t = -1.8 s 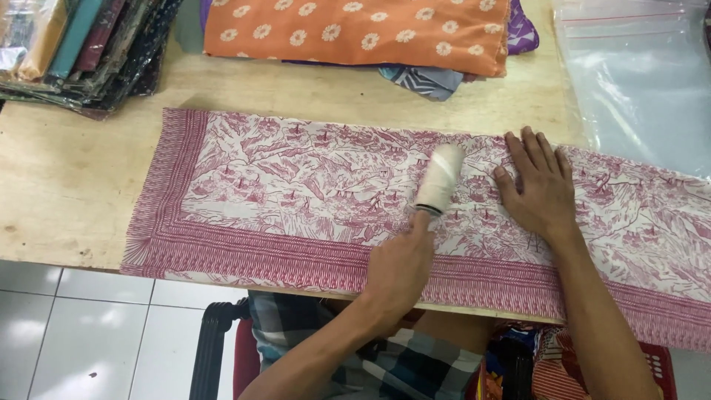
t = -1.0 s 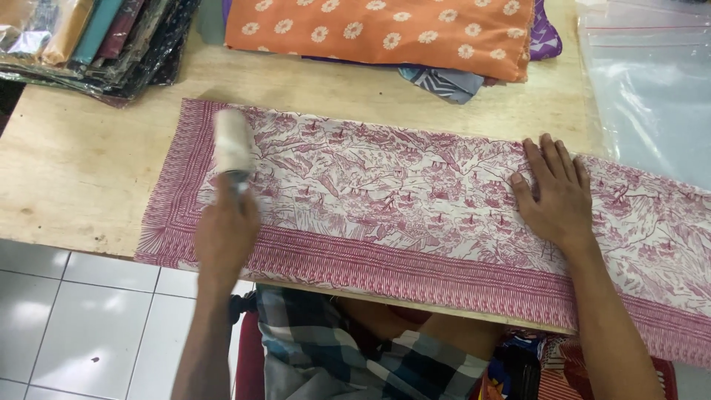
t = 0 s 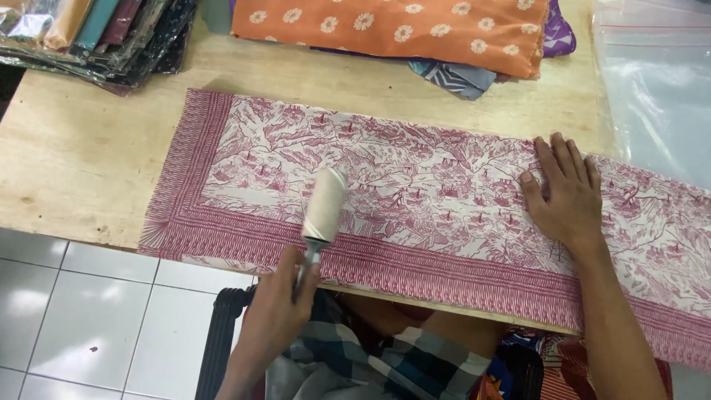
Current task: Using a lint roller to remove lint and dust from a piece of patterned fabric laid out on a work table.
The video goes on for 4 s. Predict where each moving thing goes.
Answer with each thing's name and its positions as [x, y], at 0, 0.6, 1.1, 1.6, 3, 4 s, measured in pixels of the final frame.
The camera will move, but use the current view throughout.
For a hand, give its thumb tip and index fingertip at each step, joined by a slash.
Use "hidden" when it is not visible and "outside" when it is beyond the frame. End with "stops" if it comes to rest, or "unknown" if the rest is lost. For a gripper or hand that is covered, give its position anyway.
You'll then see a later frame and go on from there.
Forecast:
cream lint roller with white handle: [323, 210] [279, 208] [147, 205] [212, 203] [392, 250] [193, 236]
left hand: [317, 269]/[306, 273] [274, 269]/[261, 273] [163, 258]/[150, 264] [233, 261]/[227, 270] [389, 298]/[391, 333] [200, 279]/[218, 307]

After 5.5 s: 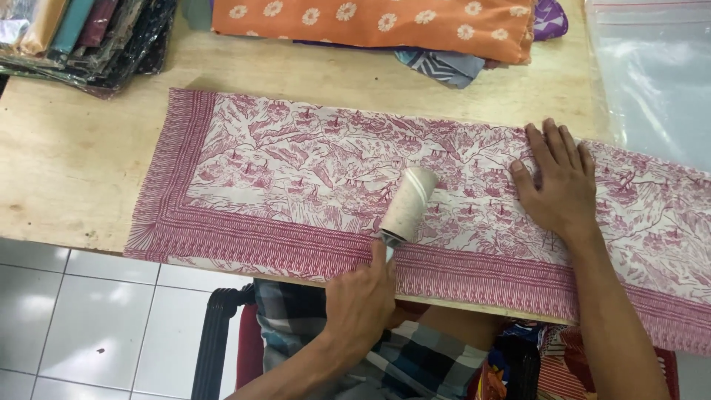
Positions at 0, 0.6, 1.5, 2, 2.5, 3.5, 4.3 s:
cream lint roller with white handle: [407, 209] [263, 173] [275, 151] [395, 150] [316, 127] [149, 113] [399, 196]
left hand: [395, 266]/[375, 246] [266, 227]/[250, 219] [279, 220]/[261, 202] [382, 206]/[368, 202] [307, 186]/[295, 183] [164, 156]/[152, 164] [392, 250]/[372, 242]
right hand: [515, 163]/[530, 123] [516, 164]/[530, 125] [516, 163]/[532, 125] [489, 146]/[506, 112] stops

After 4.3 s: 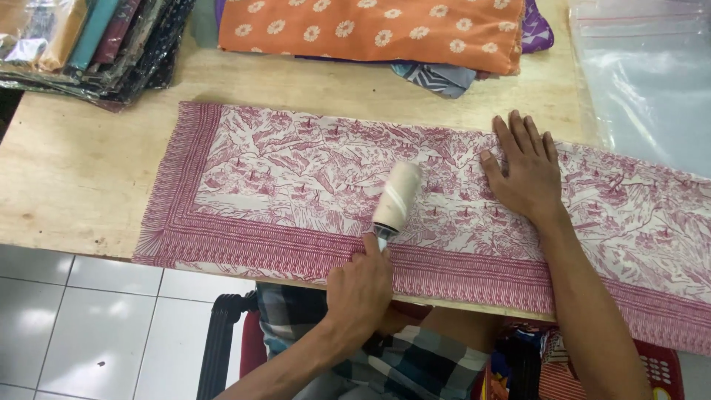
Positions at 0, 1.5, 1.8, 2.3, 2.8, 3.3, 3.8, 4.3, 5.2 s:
cream lint roller with white handle: [396, 201] [137, 201] [328, 244] [337, 250] [220, 240] [182, 240] [137, 243] [245, 220] [451, 149]
left hand: [390, 254]/[371, 246] [160, 248]/[150, 259] [314, 303]/[303, 299] [328, 303]/[321, 298] [225, 297]/[219, 305] [190, 291]/[187, 308] [152, 293]/[142, 307] [243, 289]/[252, 296] [435, 202]/[423, 203]
right hand: [484, 153]/[497, 116] [484, 152]/[497, 116] [483, 153]/[494, 117] [483, 153]/[494, 117] [481, 154]/[493, 118] [483, 154]/[493, 117] [482, 154]/[495, 117] [494, 147]/[503, 113] [571, 136]/[544, 109]

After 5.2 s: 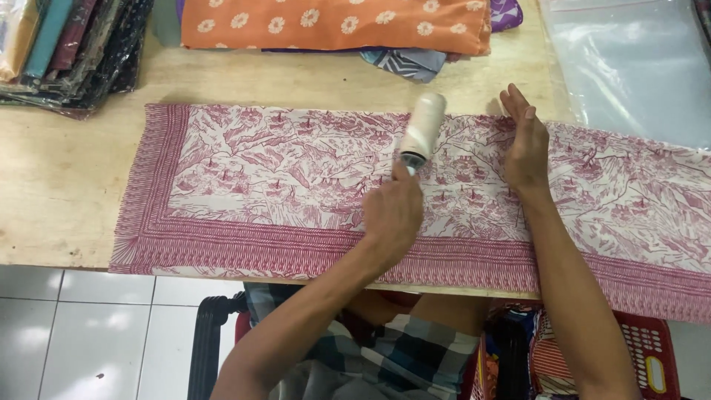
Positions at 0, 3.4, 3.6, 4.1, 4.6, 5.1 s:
cream lint roller with white handle: [421, 132] [136, 160] [100, 170] [354, 185] [427, 206] [359, 194]
left hand: [409, 188]/[398, 189] [152, 206]/[136, 212] [123, 213]/[111, 225] [336, 248]/[324, 236] [418, 256]/[402, 258] [355, 244]/[341, 248]

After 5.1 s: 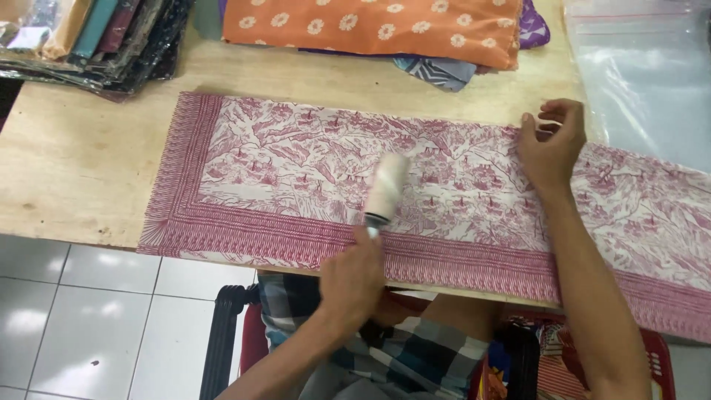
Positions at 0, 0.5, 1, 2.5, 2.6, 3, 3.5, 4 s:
cream lint roller with white handle: [384, 191] [231, 171] [140, 186] [300, 123] [276, 121] [179, 122] [234, 147] [364, 191]
left hand: [378, 239]/[363, 242] [236, 217]/[226, 230] [154, 231]/[144, 250] [302, 171]/[279, 159] [281, 167]/[258, 157] [190, 161]/[176, 171] [241, 204]/[232, 210] [353, 242]/[340, 248]
right hand: [525, 115]/[544, 106] [551, 104]/[552, 110] [569, 103]/[559, 99] [606, 100]/[578, 127] [606, 100]/[578, 127] [603, 100]/[576, 127] [596, 101]/[554, 133] [588, 100]/[550, 131]

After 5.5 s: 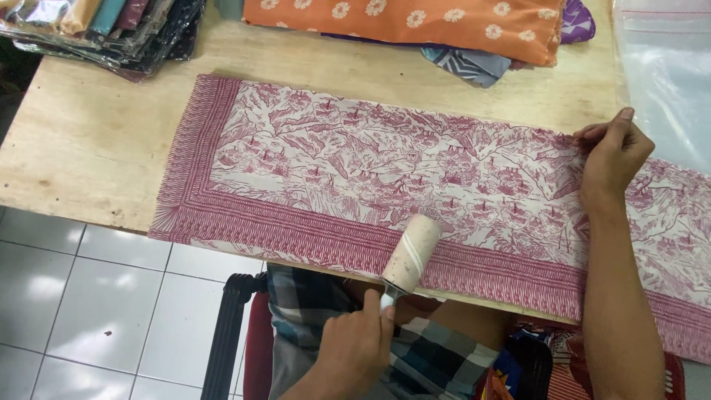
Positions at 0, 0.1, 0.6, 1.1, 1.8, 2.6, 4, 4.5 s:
cream lint roller with white handle: [410, 257] [408, 256] [287, 225] [180, 223] [356, 242] [481, 267] [282, 231] [202, 226]
left hand: [390, 307]/[381, 314] [389, 308]/[378, 311] [286, 278]/[283, 285] [187, 275]/[186, 294] [344, 318]/[345, 313] [459, 317]/[467, 333] [276, 286]/[292, 306] [199, 279]/[220, 305]

